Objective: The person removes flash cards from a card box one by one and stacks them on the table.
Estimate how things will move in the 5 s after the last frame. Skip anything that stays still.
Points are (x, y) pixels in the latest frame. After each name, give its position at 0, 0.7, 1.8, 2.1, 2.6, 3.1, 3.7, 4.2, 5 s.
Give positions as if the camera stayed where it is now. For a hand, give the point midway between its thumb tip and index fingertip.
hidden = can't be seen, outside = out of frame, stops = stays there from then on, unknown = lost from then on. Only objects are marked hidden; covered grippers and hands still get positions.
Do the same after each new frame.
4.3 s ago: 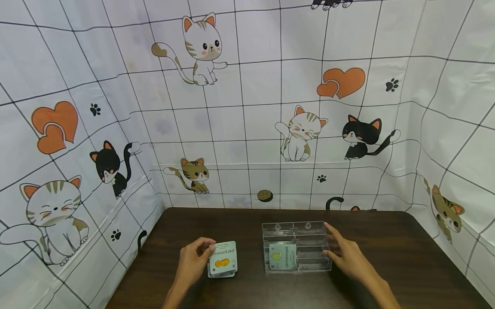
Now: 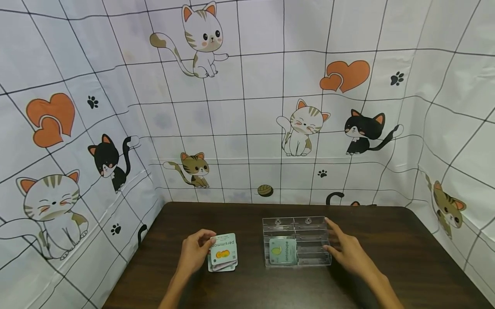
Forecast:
left hand: (218, 237) (217, 237) (218, 236) (219, 236) (227, 236) (234, 237) (242, 236) (248, 236) (258, 235)

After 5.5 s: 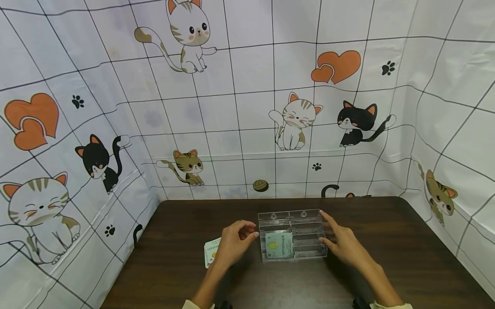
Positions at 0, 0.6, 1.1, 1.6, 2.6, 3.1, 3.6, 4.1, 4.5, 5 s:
left hand: (259, 230) (264, 232) (268, 234) (271, 235) (274, 236) (274, 236) (274, 237) (274, 236) (274, 235) (270, 231)

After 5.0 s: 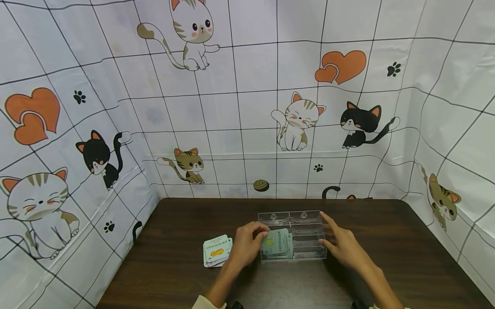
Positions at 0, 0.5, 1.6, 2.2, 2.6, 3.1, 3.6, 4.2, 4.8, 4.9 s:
carambola flash card: (275, 242) (272, 240) (265, 240) (259, 241) (257, 241) (254, 242) (249, 244) (239, 246) (231, 245) (230, 245)
left hand: (270, 231) (267, 228) (259, 228) (253, 229) (251, 229) (248, 229) (243, 231) (233, 234) (224, 234) (224, 233)

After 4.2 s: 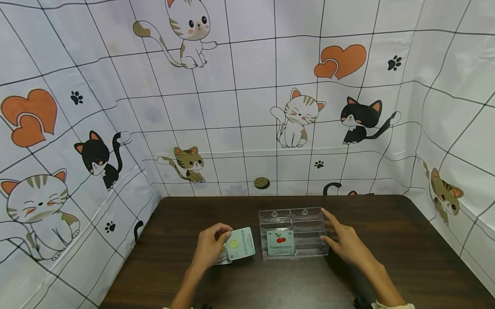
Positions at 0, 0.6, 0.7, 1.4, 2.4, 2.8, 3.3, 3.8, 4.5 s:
carambola flash card: (240, 244) (232, 244) (231, 243) (226, 246) (222, 248) (221, 247) (219, 249) stops
left hand: (234, 232) (225, 232) (225, 231) (220, 233) (217, 235) (216, 235) stops

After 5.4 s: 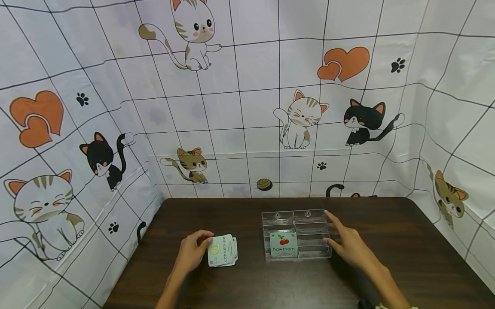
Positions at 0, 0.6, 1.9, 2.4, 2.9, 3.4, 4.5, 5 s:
left hand: (215, 237) (215, 236) (233, 236) (248, 236) (259, 235) (266, 235) (274, 234) (278, 237)

